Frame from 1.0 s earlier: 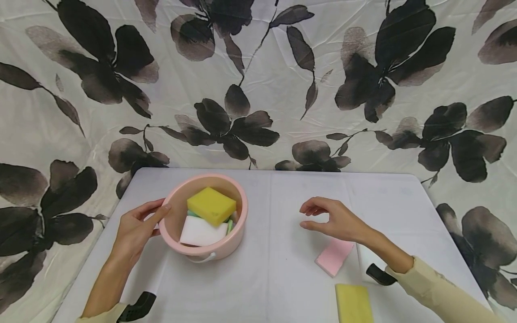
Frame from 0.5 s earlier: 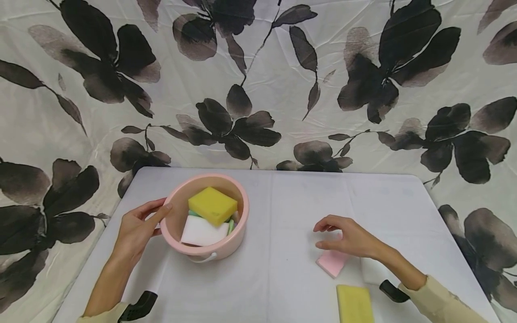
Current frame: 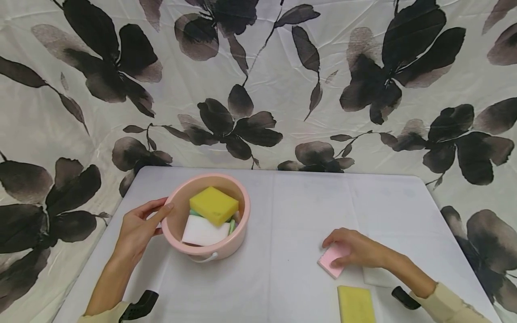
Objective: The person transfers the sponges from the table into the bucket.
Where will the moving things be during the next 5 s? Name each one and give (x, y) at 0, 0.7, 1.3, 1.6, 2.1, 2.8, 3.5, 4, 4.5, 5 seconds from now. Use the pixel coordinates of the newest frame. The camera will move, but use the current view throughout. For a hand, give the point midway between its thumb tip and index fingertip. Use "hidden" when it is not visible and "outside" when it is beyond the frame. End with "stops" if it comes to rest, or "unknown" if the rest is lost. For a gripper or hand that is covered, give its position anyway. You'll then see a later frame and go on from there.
pink sponge: (336, 257) (336, 259) (340, 261) (335, 257) (324, 250) (298, 235) (265, 217) (244, 202) (216, 200) (202, 218)
right hand: (318, 254) (323, 263) (327, 260) (322, 254) (311, 246) (290, 226) (260, 204) (240, 188) (213, 187) (194, 205)

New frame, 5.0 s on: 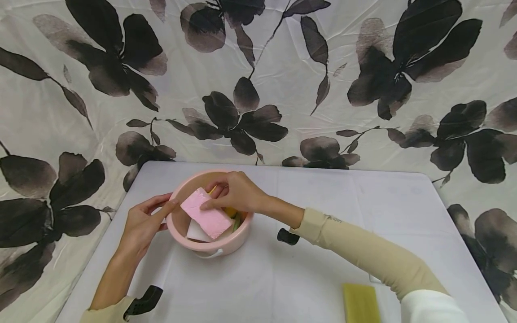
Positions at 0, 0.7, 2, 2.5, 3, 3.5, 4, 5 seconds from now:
pink sponge: (207, 214) (202, 223) stops
right hand: (199, 200) (192, 213) (258, 194) (285, 199) (306, 206) (329, 214) (351, 225) (369, 242)

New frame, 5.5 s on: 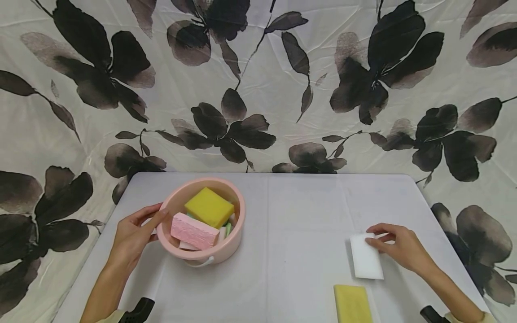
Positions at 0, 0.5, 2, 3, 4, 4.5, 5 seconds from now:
white sponge: (366, 257) (357, 240) (277, 194) (221, 196) (206, 205) stops
right hand: (357, 237) (349, 219) (275, 176) (220, 177) (206, 186) (225, 184) (245, 187)

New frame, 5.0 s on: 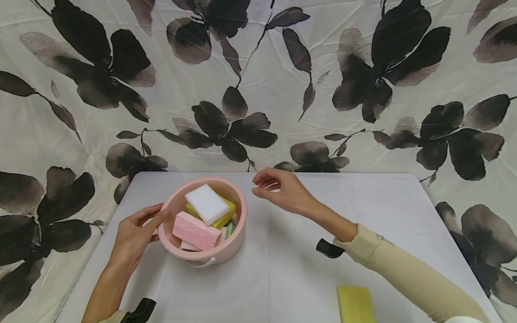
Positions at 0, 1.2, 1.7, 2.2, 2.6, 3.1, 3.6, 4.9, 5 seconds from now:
yellow sponge: (355, 308) (355, 308) (355, 308) (355, 308) (355, 308) (355, 308) (356, 308) (334, 282) (331, 279)
right hand: (247, 187) (297, 211) (312, 225) (323, 244) (331, 260) (341, 279) (349, 293) (326, 255) (323, 252)

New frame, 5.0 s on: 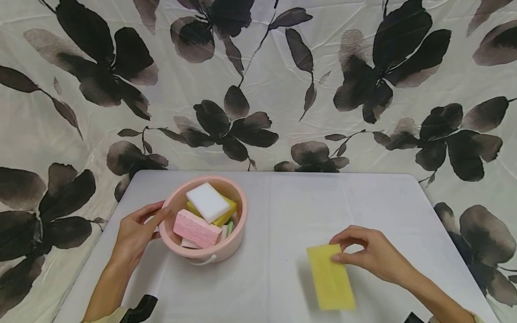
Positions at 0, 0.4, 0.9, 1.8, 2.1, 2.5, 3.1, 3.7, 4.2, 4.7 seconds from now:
yellow sponge: (331, 277) (320, 264) (302, 248) (258, 220) (240, 215) (222, 211) (214, 206) (220, 207) (215, 207) (215, 207)
right hand: (323, 250) (313, 238) (297, 222) (257, 194) (242, 189) (223, 185) (212, 183) (216, 188) (228, 187) unknown

